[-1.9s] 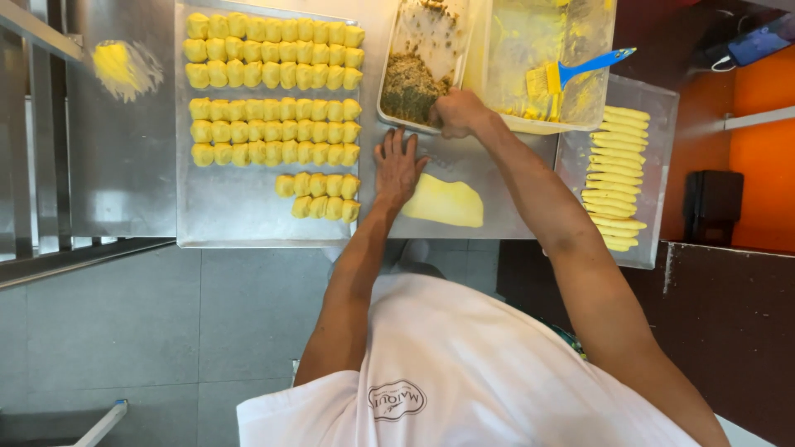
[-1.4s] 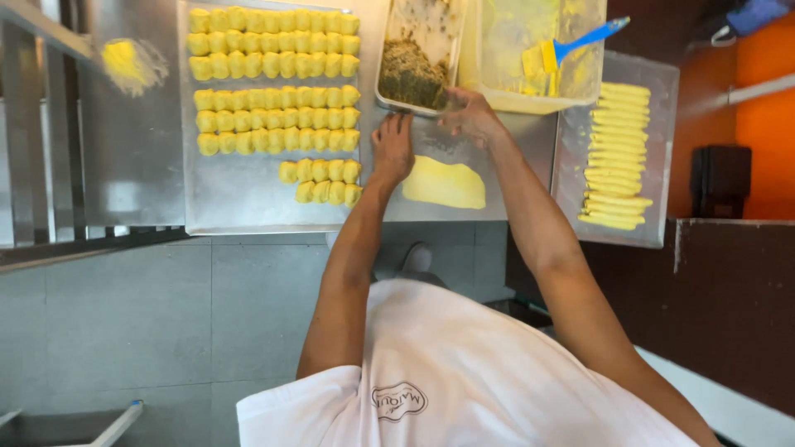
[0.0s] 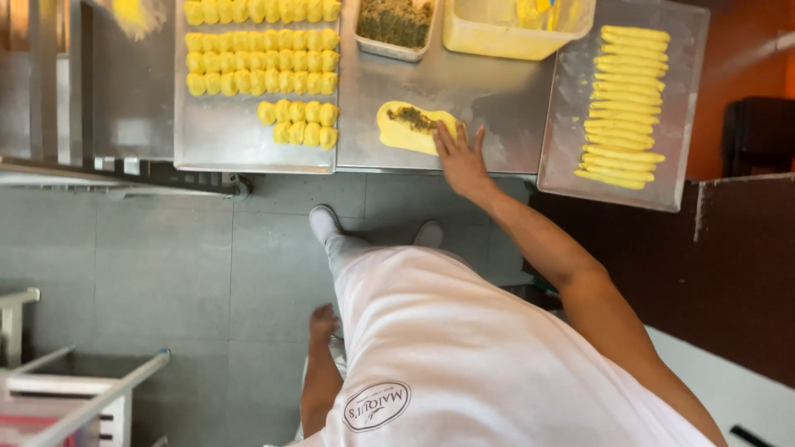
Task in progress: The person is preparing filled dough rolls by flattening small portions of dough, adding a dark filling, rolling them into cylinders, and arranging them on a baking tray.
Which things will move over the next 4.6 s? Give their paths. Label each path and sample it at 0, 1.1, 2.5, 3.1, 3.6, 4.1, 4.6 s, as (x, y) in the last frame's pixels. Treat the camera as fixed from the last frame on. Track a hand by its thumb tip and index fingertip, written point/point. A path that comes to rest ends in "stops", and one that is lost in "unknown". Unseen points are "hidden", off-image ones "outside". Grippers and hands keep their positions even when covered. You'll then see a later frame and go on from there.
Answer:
portion of dark filling: (415, 119) (410, 120) (398, 106) (402, 108) (418, 114) stops
left hand: (333, 305)/(326, 297) (296, 270)/(297, 266) (218, 235)/(223, 229) (254, 230)/(263, 225) (335, 242)/(338, 233) (361, 109)/(364, 97) (407, 117)/(390, 92)
right hand: (449, 157)/(435, 131) (445, 129)/(433, 119) (353, 113)/(387, 105) (352, 132)/(369, 108) (411, 160)/(413, 130) (422, 142)/(449, 103) (428, 176)/(433, 142)

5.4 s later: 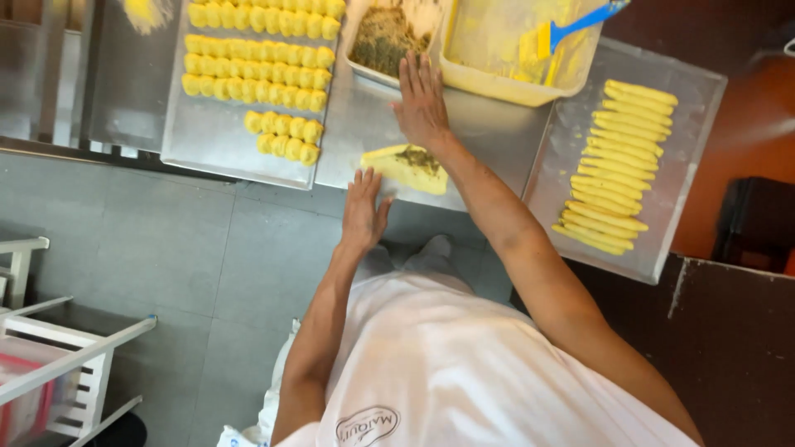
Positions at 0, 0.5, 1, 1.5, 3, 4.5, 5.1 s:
yellow dough piece: (405, 169) (419, 169) (423, 171) (416, 182) (591, 239) stops
left hand: (390, 200)/(379, 174) (408, 169)/(388, 138) (405, 199)/(391, 164) (399, 216)/(395, 178) (539, 181)/(547, 164) (320, 52)/(312, 33) (246, 115)/(243, 111)
right hand: (394, 106)/(403, 65) (472, 174)/(478, 157) (413, 189)/(399, 161) (420, 193)/(414, 173) (669, 218)/(677, 203) (480, 76)/(477, 70) (470, 72)/(472, 58)

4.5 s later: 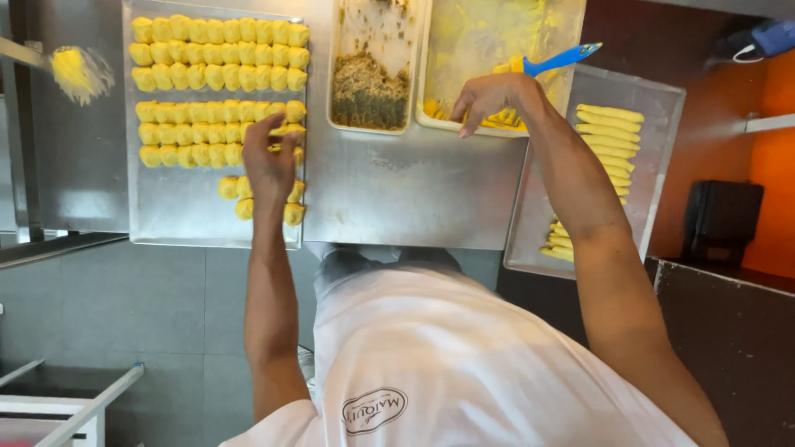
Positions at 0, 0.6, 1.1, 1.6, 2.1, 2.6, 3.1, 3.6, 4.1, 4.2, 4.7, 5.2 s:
yellow dough piece: (227, 187) (230, 189) (187, 217) (213, 244) (280, 293) (381, 239) (410, 211) (409, 210) (425, 209) (422, 209) (423, 219) (419, 214)
left hand: (294, 134)/(282, 117) (218, 193)/(212, 185) (183, 228)/(175, 213) (204, 252)/(204, 238) (280, 306)/(274, 285) (380, 248)/(378, 230) (411, 206)/(416, 201) (404, 203)/(408, 196) (424, 214)/(428, 200) (422, 211)/(425, 198) (410, 207)/(414, 199) (415, 212)/(415, 205)
right hand: (461, 137)/(455, 123) (452, 137)/(450, 116) (418, 123)/(429, 101) (395, 123)/(416, 111) (454, 146)/(459, 113) (475, 127)/(473, 117) (396, 249)/(409, 224) (399, 254)/(406, 226) (444, 255)/(457, 238) (430, 255)/(443, 235) (399, 251)/(418, 228) (399, 243)/(409, 220)

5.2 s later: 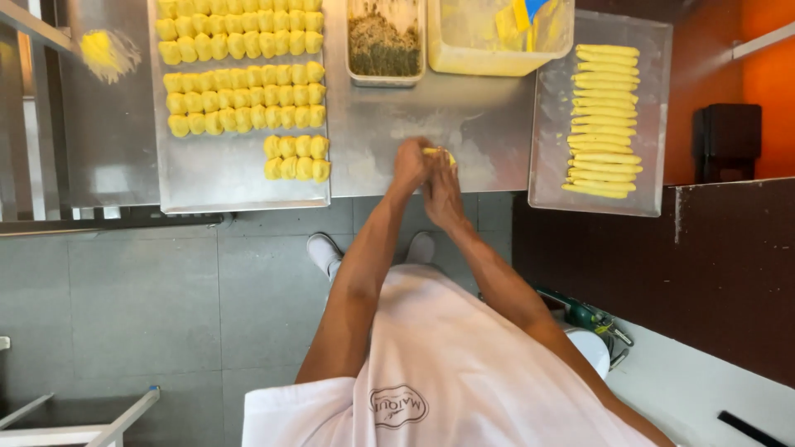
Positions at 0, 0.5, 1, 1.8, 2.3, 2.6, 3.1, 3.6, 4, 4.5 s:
yellow dough piece: (439, 156) (420, 164) (417, 162) (417, 161) (429, 164) (419, 168) (416, 156) stops
portion of dark filling: hidden hidden hidden hidden hidden hidden hidden hidden (377, 59) (408, 81)
left hand: (434, 157)/(434, 150) (382, 164)/(372, 155) (377, 165)/(369, 154) (373, 171)/(371, 158) (426, 157)/(423, 150) (420, 148)/(414, 143) (402, 111)/(382, 102) (394, 107)/(375, 84) (391, 106)/(373, 83) (386, 103)/(375, 83)
right hand: (424, 182)/(433, 154) (374, 188)/(381, 158) (429, 190)/(444, 163) (354, 190)/(366, 163) (433, 171)/(442, 142) (416, 151)/(429, 142) (406, 136)/(421, 101) (384, 91)/(374, 59) (381, 77)/(375, 60) (395, 75)/(397, 56)

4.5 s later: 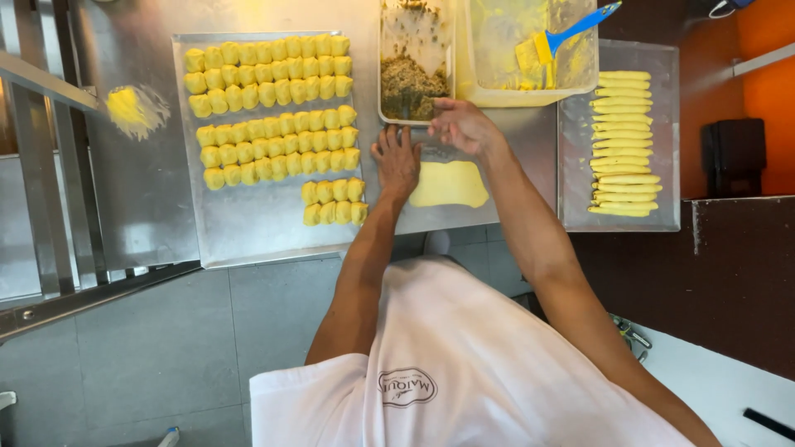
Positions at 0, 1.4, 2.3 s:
portion of dark filling: (445, 128) (472, 189) (436, 169)
left hand: (418, 145)/(407, 127) (332, 350)/(338, 353) (258, 325)/(264, 318)
right hand: (433, 124)/(431, 104) (499, 207)/(491, 188) (425, 191)/(456, 168)

